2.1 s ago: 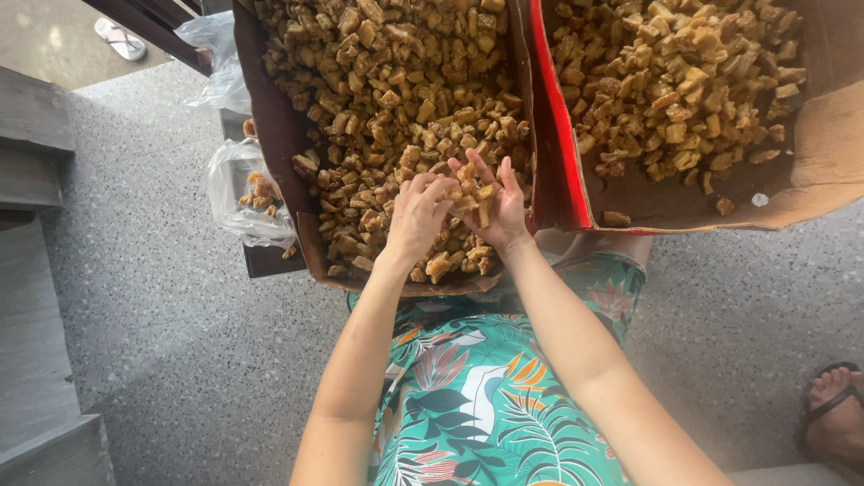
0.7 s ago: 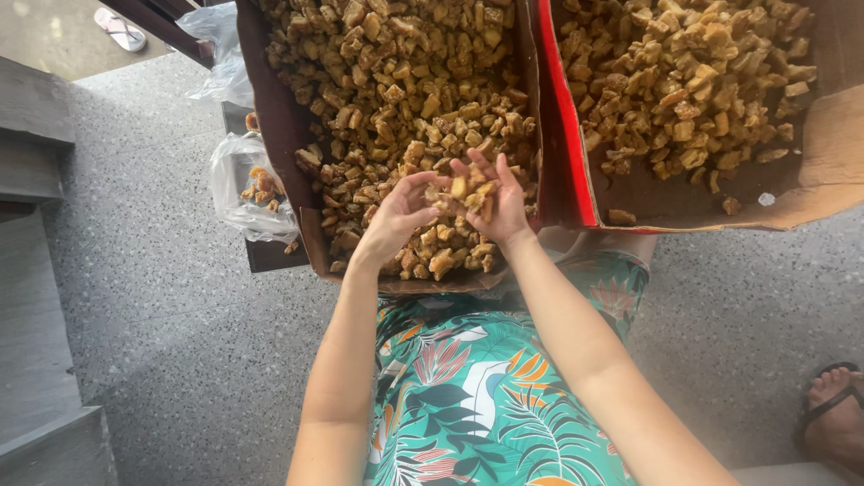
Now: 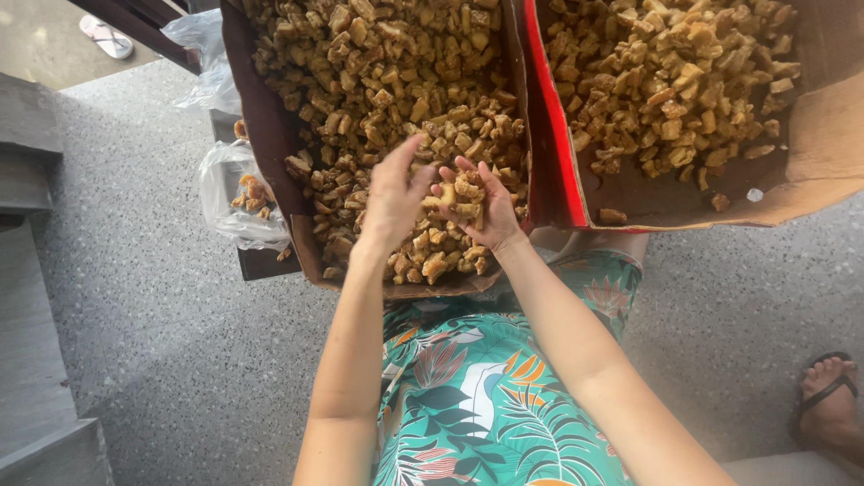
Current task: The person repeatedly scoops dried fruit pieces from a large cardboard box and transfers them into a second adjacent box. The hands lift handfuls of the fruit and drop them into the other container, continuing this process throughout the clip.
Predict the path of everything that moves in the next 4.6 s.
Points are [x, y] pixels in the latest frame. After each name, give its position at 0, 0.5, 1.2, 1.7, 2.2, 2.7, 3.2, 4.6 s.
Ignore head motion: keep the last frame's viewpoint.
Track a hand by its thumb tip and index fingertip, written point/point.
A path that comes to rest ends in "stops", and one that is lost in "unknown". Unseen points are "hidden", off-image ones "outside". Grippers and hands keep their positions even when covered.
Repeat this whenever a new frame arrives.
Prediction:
handful of dried fruit pieces: [460, 197] [649, 58] hidden hidden hidden hidden hidden hidden
handful of dried fruit pieces: hidden hidden hidden [428, 207] [467, 194] [457, 197] [481, 181] [474, 191]
left hand: [431, 169]/[421, 136] [387, 202]/[379, 183] [448, 183]/[433, 146] [432, 209]/[431, 182] [430, 183]/[420, 163] [423, 185]/[426, 161] [402, 180]/[406, 153] [453, 180]/[453, 152]
right hand: [486, 164]/[461, 162] [686, 8]/[663, 14] [491, 176]/[490, 169] [485, 168]/[471, 164] [497, 160]/[457, 156] [487, 164]/[450, 165] [509, 150]/[485, 156] [502, 158]/[467, 152]

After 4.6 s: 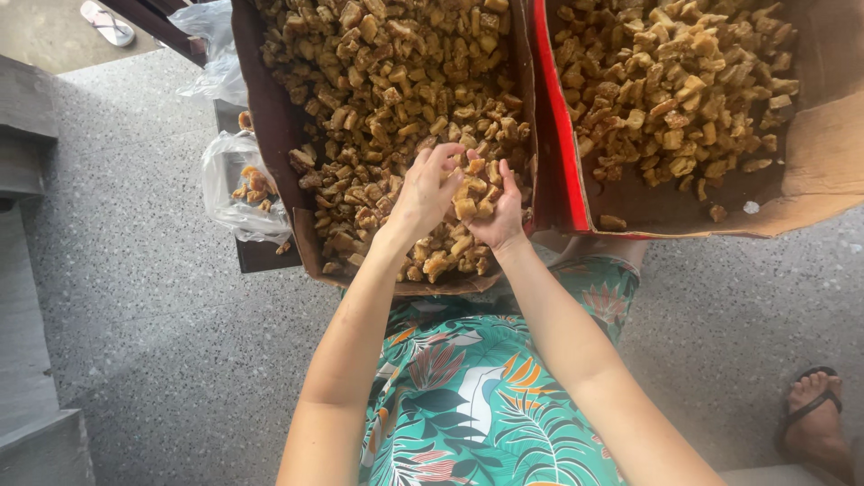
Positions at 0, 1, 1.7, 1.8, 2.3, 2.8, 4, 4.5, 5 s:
handful of dried fruit pieces: [477, 192] [566, 152] hidden hidden hidden hidden hidden hidden hidden
handful of dried fruit pieces: hidden hidden hidden hidden hidden [420, 195] [453, 198] [436, 198] [446, 204]
left hand: [458, 179]/[458, 152] [381, 187]/[380, 174] [397, 221]/[372, 188] [412, 223]/[374, 183] [420, 224]/[391, 194] [427, 197]/[419, 183] [393, 157]/[422, 159] [429, 193]/[423, 169] [451, 198]/[448, 175]
right hand: [505, 160]/[472, 152] [600, 114]/[569, 112] outside [604, 64]/[588, 70] [490, 170]/[477, 166] [490, 166]/[467, 161] [486, 163]/[452, 161] [451, 201]/[436, 173] [454, 185]/[437, 178]

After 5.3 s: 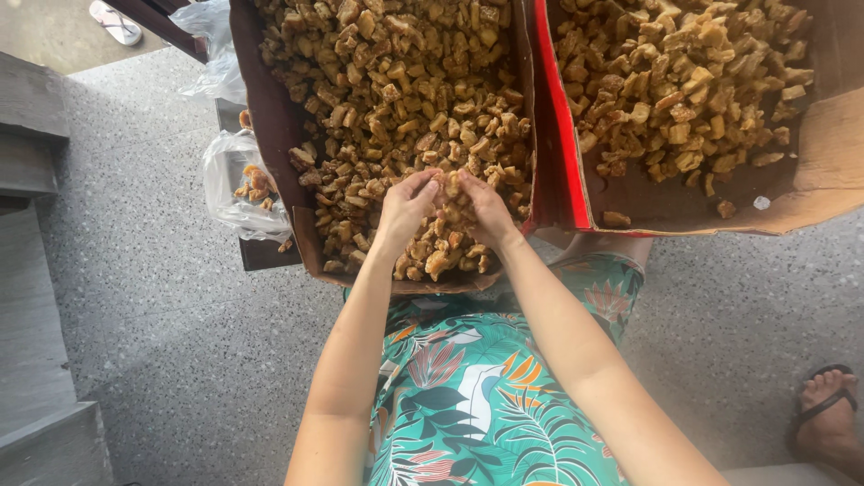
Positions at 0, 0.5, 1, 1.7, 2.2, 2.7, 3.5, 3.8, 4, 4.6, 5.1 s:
handful of dried fruit pieces: [452, 197] [459, 195] [461, 212] [444, 232] [453, 206] [463, 197] [536, 145] outside hidden hidden hidden
left hand: [435, 182]/[439, 171] [425, 163]/[428, 144] [451, 198]/[448, 169] [459, 171]/[463, 165] [440, 182]/[435, 174] [439, 175]/[444, 166] [440, 251]/[420, 212] [440, 252]/[418, 209] [440, 252]/[414, 205] [456, 259]/[439, 204] [443, 257]/[445, 216]
right hand: [465, 172]/[445, 179] [499, 158]/[456, 156] [468, 169]/[435, 176] [443, 215]/[424, 211] [454, 183]/[441, 178] [477, 165]/[454, 165] [582, 108]/[544, 110] outside outside [496, 172]/[484, 166] [493, 169]/[479, 163]

